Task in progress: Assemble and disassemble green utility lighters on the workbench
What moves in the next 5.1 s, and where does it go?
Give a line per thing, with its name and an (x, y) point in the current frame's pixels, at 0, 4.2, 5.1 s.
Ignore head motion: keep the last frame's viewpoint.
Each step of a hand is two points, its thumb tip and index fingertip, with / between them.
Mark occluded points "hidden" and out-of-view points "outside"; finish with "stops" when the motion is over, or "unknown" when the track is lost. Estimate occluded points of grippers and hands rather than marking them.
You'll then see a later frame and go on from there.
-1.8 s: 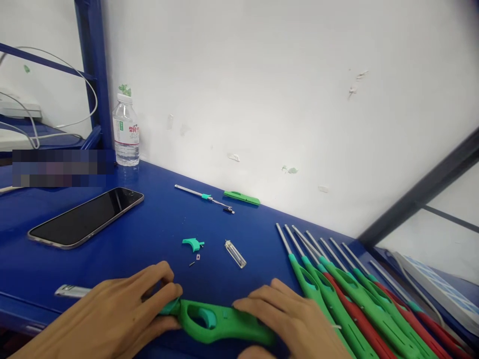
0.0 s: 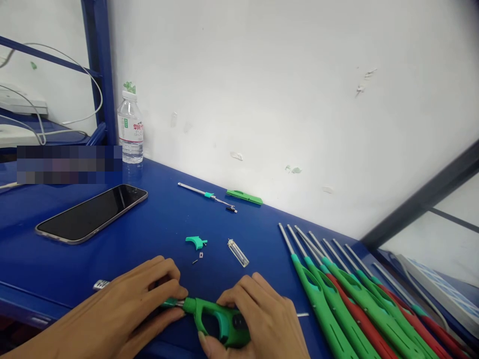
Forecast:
green lighter body shell: (223, 322) (247, 333) (250, 336)
metal nozzle tube with igniter wires: (103, 285) (123, 291) (126, 289)
clear fuel tank with valve: hidden (286, 297) (244, 300)
purple-handled screwdriver: (301, 315) (258, 279) (258, 279)
left hand: (175, 293)/(186, 305) (204, 296)/(237, 305) (217, 288)/(230, 298)
right hand: (212, 322)/(220, 310) (292, 305)/(276, 290) (251, 307)/(236, 294)

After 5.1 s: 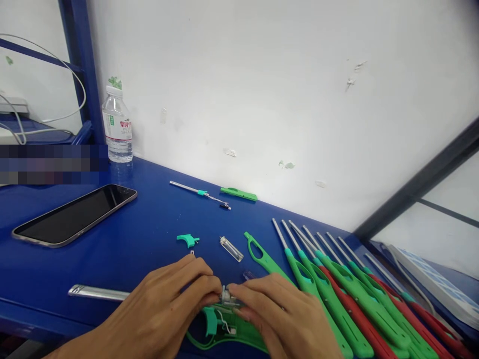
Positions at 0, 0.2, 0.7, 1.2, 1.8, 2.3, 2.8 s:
green lighter body shell: (238, 333) (238, 333) (238, 333) (238, 333) (238, 333) (227, 328) (227, 327)
clear fuel tank with valve: (234, 297) (233, 294) (232, 297) (232, 293) (234, 284) (238, 285) (238, 285)
left hand: (205, 286)/(220, 295) (218, 288)/(222, 296) (186, 290)/(223, 299) (195, 280)/(218, 299) (200, 268)/(210, 287) (195, 270)/(216, 282) (172, 301)/(194, 321)
right hand: (242, 303)/(226, 292) (244, 299)/(228, 288) (242, 301)/(222, 291) (243, 295)/(225, 287) (240, 291)/(232, 293) (220, 335)/(232, 329) (218, 335)/(232, 331)

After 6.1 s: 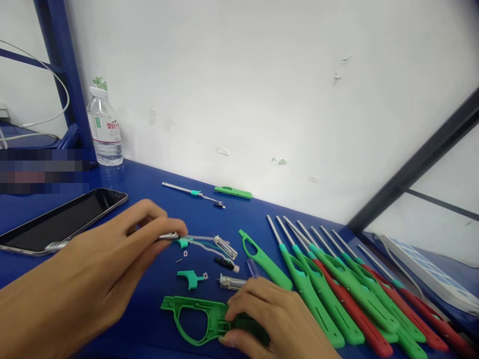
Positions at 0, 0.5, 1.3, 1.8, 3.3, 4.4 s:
green lighter body shell: (217, 321) (216, 319) (213, 319) (212, 315) (277, 214) (247, 212)
green lighter cover half: (265, 261) (265, 261) (265, 261) (265, 261) (231, 230) (236, 206)
metal nozzle tube with igniter wires: (165, 237) (197, 196) (192, 184) (194, 185) (182, 180) (182, 180)
left hand: (155, 239)/(178, 233) (201, 209)/(203, 200) (192, 193)/(195, 185) (194, 189)/(197, 180) (216, 227)/(220, 217) (235, 210)/(238, 202)
right hand: (217, 344)/(225, 324) (214, 345)/(223, 321) (210, 342)/(220, 320) (201, 345)/(219, 318) (278, 218)/(280, 216) (251, 218)/(252, 209)

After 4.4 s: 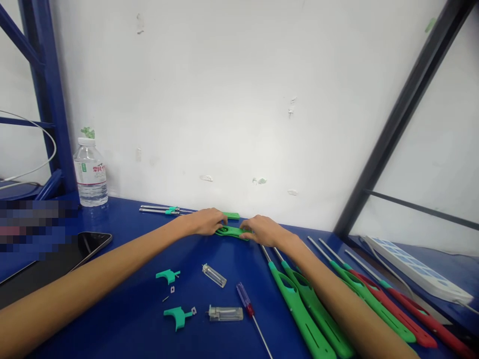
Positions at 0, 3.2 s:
green lighter body shell: (237, 233) (226, 219)
green lighter cover half: (225, 229) (224, 215)
left hand: (225, 234)/(227, 225) (173, 207)/(172, 202)
right hand: (241, 240)/(241, 230) (251, 244)/(254, 234)

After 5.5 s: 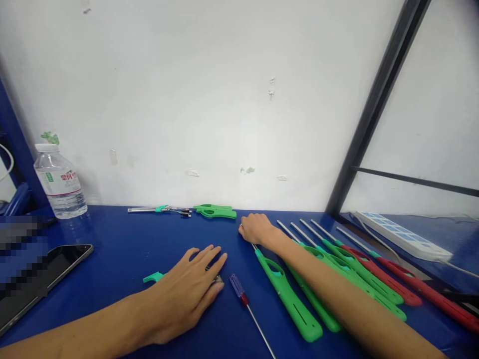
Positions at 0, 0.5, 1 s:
clear fuel tank with valve: (217, 280) (194, 257) (176, 252)
green utility lighter: (281, 283) (280, 277) (279, 272)
left hand: (219, 285)/(229, 258) (197, 259)/(208, 242) (168, 251)/(206, 247)

